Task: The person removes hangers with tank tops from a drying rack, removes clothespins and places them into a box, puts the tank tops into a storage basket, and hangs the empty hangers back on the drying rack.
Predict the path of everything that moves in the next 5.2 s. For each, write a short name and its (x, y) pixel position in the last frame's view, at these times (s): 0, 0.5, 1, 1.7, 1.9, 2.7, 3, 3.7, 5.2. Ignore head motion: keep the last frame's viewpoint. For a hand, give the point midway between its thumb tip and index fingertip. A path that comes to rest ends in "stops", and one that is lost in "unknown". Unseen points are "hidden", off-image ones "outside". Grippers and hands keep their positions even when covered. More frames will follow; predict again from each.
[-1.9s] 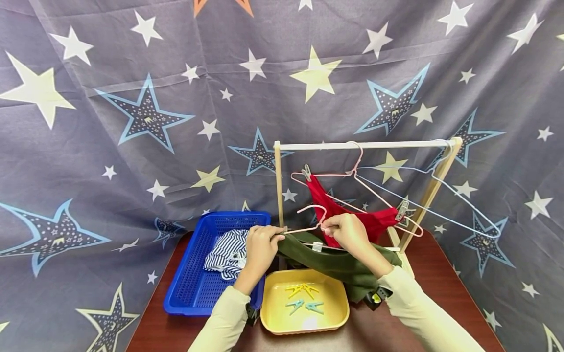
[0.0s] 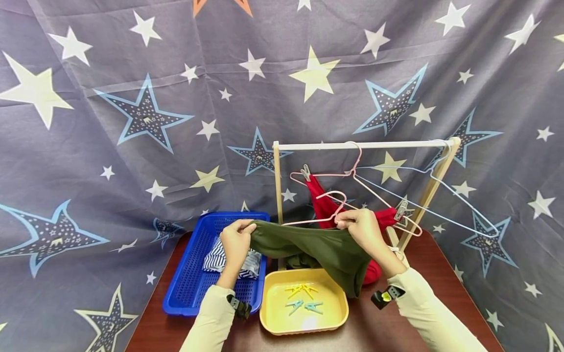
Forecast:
olive green tank top: (319, 246) (318, 244) (318, 243) (318, 248) (317, 253) (315, 258) (314, 257) (309, 254) (296, 241)
pink hanger: (330, 220) (332, 217) (333, 214) (321, 205) (317, 205) (306, 197) (313, 197) (339, 208) (353, 236)
left hand: (248, 221) (250, 223) (247, 225) (252, 222) (256, 223) (274, 225) (266, 224) (251, 222) (253, 205)
right hand: (330, 221) (333, 218) (334, 214) (322, 206) (317, 206) (307, 197) (314, 195) (338, 208) (352, 234)

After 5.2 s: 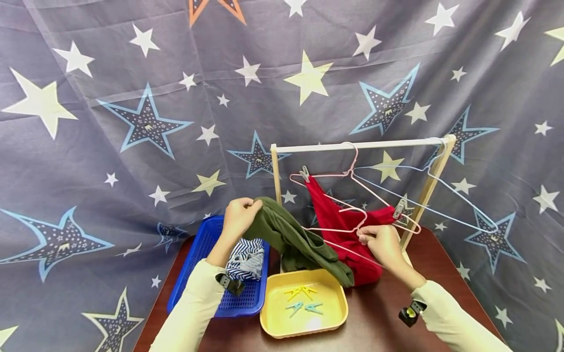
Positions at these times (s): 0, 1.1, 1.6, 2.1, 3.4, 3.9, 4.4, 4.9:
olive green tank top: (295, 242) (270, 207) (260, 193) (238, 173) (213, 207) (229, 225) (228, 242) (227, 253)
pink hanger: (352, 236) (349, 241) (347, 240) (347, 240) (343, 242) (343, 239) stops
left hand: (252, 207) (223, 131) (201, 100) (160, 65) (178, 104) (195, 145) (192, 181) (205, 207)
right hand: (351, 234) (347, 240) (346, 240) (346, 240) (342, 242) (343, 239) stops

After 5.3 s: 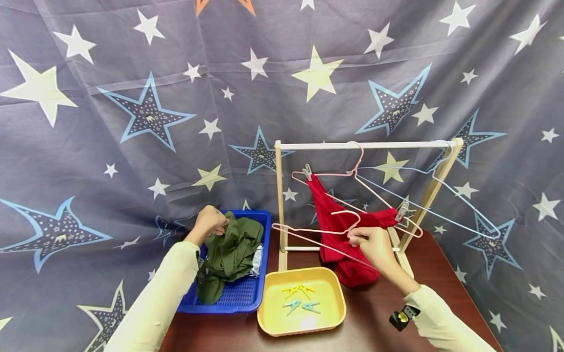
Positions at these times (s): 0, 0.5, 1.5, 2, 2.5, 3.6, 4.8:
olive green tank top: (231, 252) (237, 252) (242, 249) (242, 250) (222, 247) (225, 256) (225, 256)
pink hanger: (343, 237) (341, 235) (341, 236) (341, 233) (349, 223) (427, 179) (472, 190)
left hand: (222, 222) (225, 238) (229, 254) (231, 254) (248, 236) (261, 252) (260, 252)
right hand: (342, 236) (340, 236) (340, 236) (340, 233) (347, 224) (426, 178) (472, 189)

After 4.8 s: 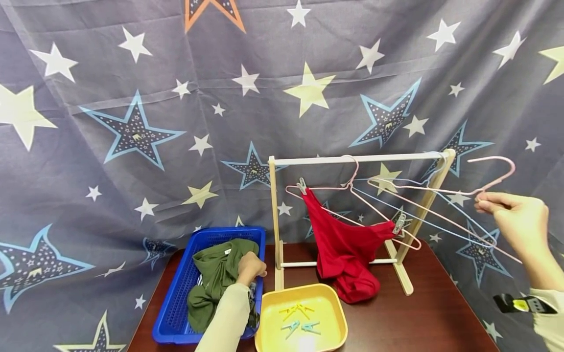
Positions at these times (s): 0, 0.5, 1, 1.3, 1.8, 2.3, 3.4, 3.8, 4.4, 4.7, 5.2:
pink hanger: (467, 200) (431, 192) (422, 189) (422, 188) (418, 190) (415, 192) (410, 190) (412, 190) (416, 189) stops
right hand: (467, 198) (430, 188) (417, 185) (417, 185) (414, 187) (409, 190) (403, 189) (407, 189) (411, 188) stops

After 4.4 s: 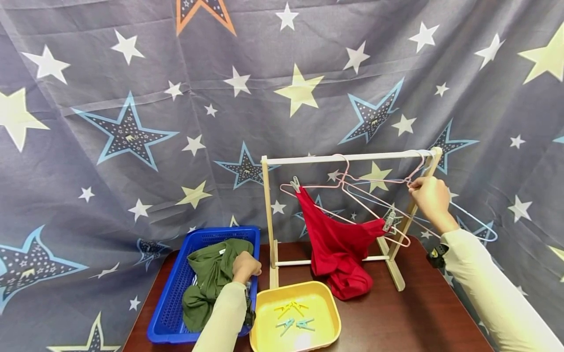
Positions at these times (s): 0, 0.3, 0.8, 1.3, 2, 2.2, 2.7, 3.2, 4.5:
right hand: (402, 187) (403, 188) (403, 188) (402, 186) (362, 176) (350, 180) (338, 189) (336, 194) (339, 184)

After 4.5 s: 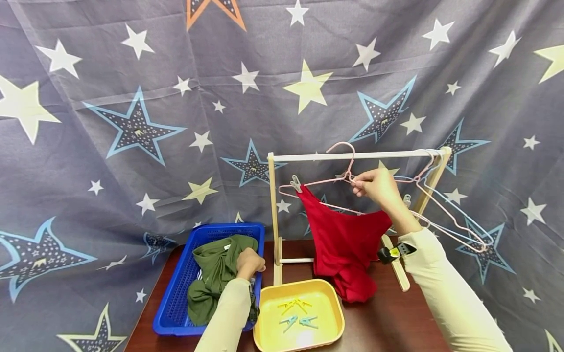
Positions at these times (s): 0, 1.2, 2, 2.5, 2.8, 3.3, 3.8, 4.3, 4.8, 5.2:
pink hanger with red tank top clipped on: (344, 229) (346, 244) (343, 258) (342, 263) (343, 263) (342, 265) stops
right hand: (346, 183) (350, 205) (339, 227) (337, 238) (336, 238) (334, 240) (335, 235) (335, 242) stops

